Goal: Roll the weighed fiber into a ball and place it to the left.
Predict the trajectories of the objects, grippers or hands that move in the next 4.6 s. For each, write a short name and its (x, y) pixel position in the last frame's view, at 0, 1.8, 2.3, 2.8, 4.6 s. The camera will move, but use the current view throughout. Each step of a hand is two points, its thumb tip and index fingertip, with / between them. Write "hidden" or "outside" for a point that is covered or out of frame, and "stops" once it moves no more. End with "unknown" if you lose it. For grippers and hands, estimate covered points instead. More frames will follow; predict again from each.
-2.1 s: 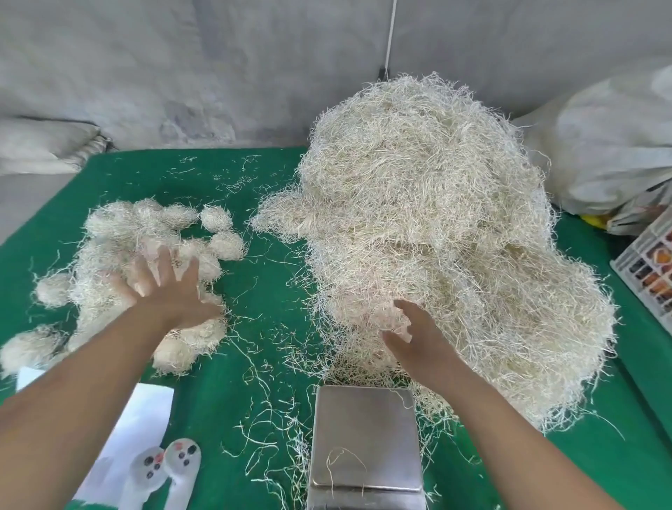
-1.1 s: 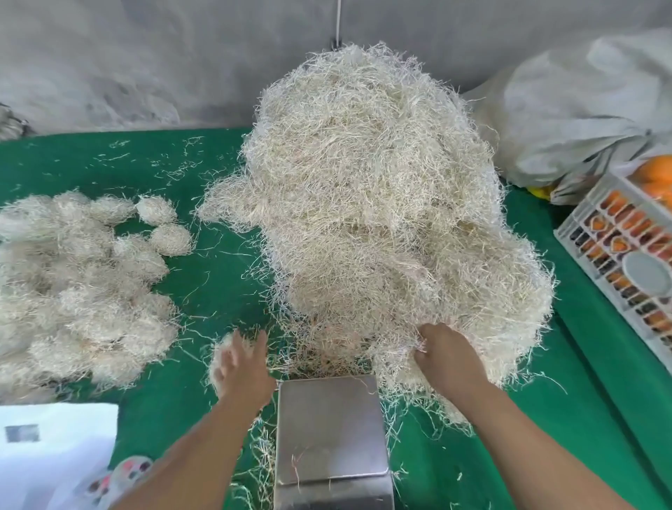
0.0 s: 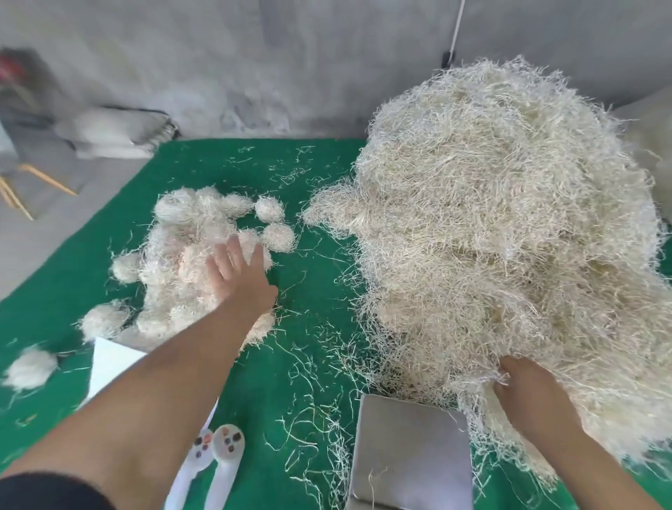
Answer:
wad of pale fiber: hidden (398, 281) (448, 248) (426, 267) (418, 247)
left hand: (267, 287)/(254, 238) (346, 237)/(346, 246) (428, 190)/(446, 212) (410, 236)/(407, 235) (413, 257)/(422, 253)
right hand: (497, 383)/(500, 372) (599, 340)/(636, 328) (444, 330)/(480, 257) (517, 289)/(515, 275) (466, 306)/(456, 308)

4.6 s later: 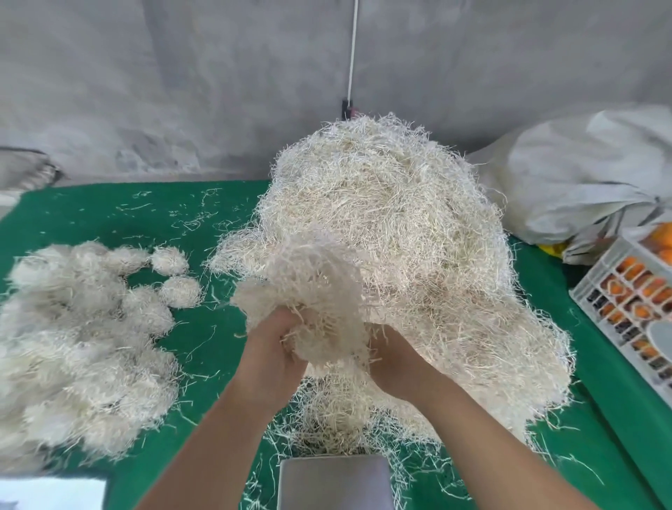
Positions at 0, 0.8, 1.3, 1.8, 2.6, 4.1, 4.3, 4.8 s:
wad of pale fiber: (310, 300) (216, 332) (319, 295) (328, 393) (317, 420) outside outside outside
left hand: (302, 313)/(306, 311) (196, 303)/(216, 317) (310, 293)/(333, 291) (270, 380)/(268, 358) (266, 404)/(257, 391) (306, 462)/(321, 485) (314, 454)/(345, 463) (312, 479)/(314, 469)
right hand: (364, 350)/(356, 353) (445, 312)/(439, 322) (347, 368)/(356, 279) (349, 379)/(360, 366) (352, 404)/(367, 372) (305, 487)/(290, 480) (298, 471)/(287, 483) (332, 472)/(336, 435)

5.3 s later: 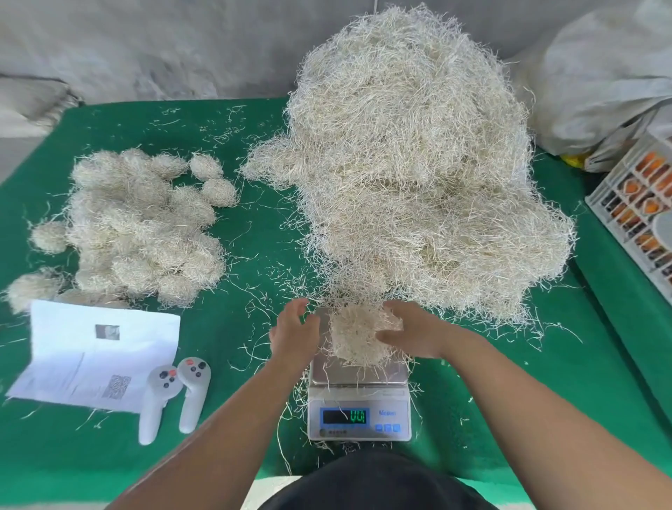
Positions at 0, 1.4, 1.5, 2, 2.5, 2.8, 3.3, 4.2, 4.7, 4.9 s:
wad of pale fiber: (359, 332) (361, 333) (359, 332) (356, 302) (364, 240) (366, 235) (367, 217) (368, 247) (373, 242) (365, 243)
left hand: (313, 313)/(309, 297) (345, 324)/(348, 301) (349, 329)/(345, 302) (354, 273)/(376, 293) (353, 202)/(391, 226) (372, 212)/(347, 177) (362, 178)/(397, 193) (345, 191)/(345, 170) (369, 192)/(389, 210) (345, 193)/(376, 208)
right hand: (377, 333)/(384, 300) (365, 337)/(373, 293) (359, 346)/(372, 294) (349, 296)/(338, 291) (367, 214)/(333, 235) (363, 214)/(354, 225) (369, 197)/(360, 159) (376, 183)/(364, 211) (372, 192)/(373, 176) (371, 183)/(345, 187)

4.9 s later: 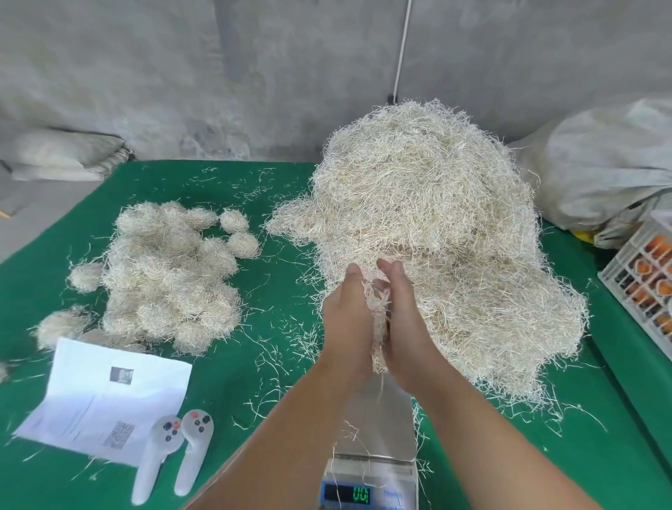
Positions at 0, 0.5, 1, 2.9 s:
wad of pale fiber: (377, 313) (377, 296) (322, 264) hidden
left hand: (361, 266)/(388, 281) (372, 256)/(390, 254) (333, 267)/(331, 246) (367, 259)/(364, 258)
right hand: (384, 261)/(361, 259) (380, 253)/(366, 287) (341, 270)/(334, 269) (403, 315)/(424, 259)

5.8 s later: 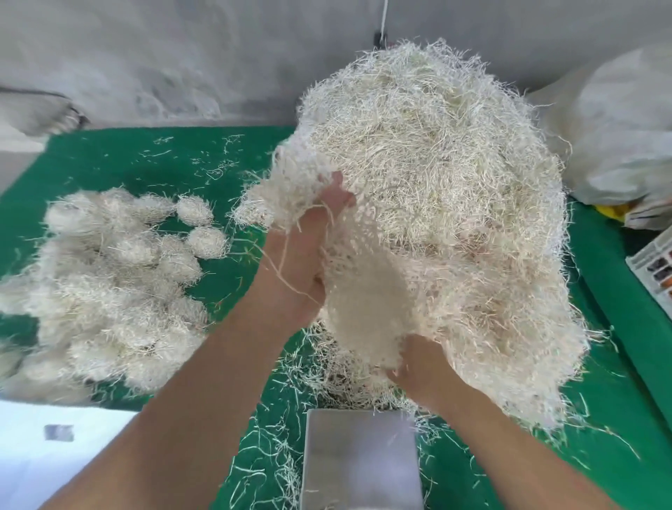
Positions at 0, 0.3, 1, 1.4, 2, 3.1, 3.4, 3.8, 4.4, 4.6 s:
loose bunch of pale fiber: (346, 268) (372, 325) (307, 287) (338, 304) (356, 440) (373, 460) stops
small tuft of pale fiber: hidden hidden hidden hidden hidden hidden hidden hidden (392, 352) (401, 320)
left hand: (340, 208)/(347, 215) (346, 366)/(364, 322) (300, 298)/(305, 307) (325, 291)/(361, 289) (344, 429)/(330, 390) (356, 478)/(364, 430) (355, 479)/(361, 431) (346, 459)/(346, 414) (388, 374)/(381, 331) (387, 327)/(390, 327)
right hand: (378, 369)/(391, 361) (416, 337)/(396, 320) (422, 314)/(440, 270) (389, 304)/(396, 272) (356, 449)/(351, 426) (380, 491)/(387, 429) (378, 490)/(386, 427) (407, 448)/(405, 404) (412, 348)/(411, 331) (403, 341)/(411, 310)

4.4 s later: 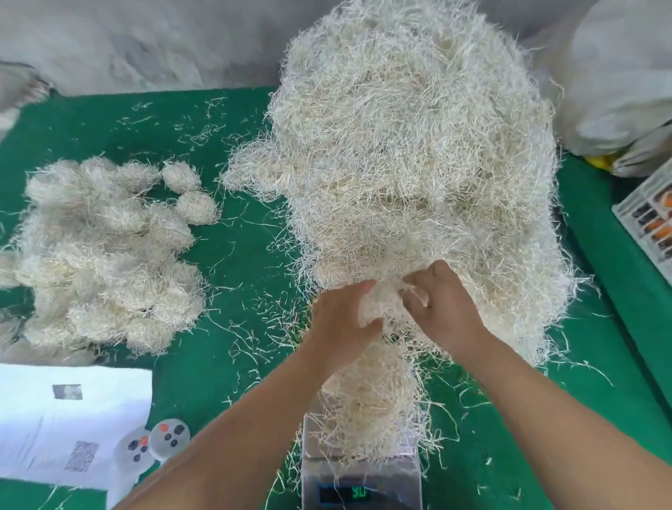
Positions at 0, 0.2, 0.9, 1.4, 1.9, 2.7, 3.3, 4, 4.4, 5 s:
loose bunch of pale fiber: (370, 402) (370, 402) (370, 402) (370, 402) (370, 402) (370, 402) (370, 402) (355, 391) (365, 377) (362, 258)
small tuft of pale fiber: (386, 300) (394, 267) (325, 260) (226, 292) (298, 308) (364, 363) (364, 363) hidden hidden hidden
left hand: (382, 317)/(374, 279) (380, 273)/(383, 273) (278, 241)/(291, 240) (190, 268)/(215, 260) (266, 265)/(280, 284) (313, 400)/(293, 368) (345, 397)/(342, 346) (334, 412)/(329, 375) (355, 339)/(375, 354) (355, 249)/(322, 232)
right hand: (405, 294)/(404, 278) (396, 284)/(403, 255) (437, 282)/(442, 276) (427, 272)/(452, 241) (398, 288)/(413, 221) (415, 371)/(418, 330) (383, 395)/(391, 333) (352, 429)/(350, 354) (336, 361)/(332, 348) (364, 255)/(354, 234)

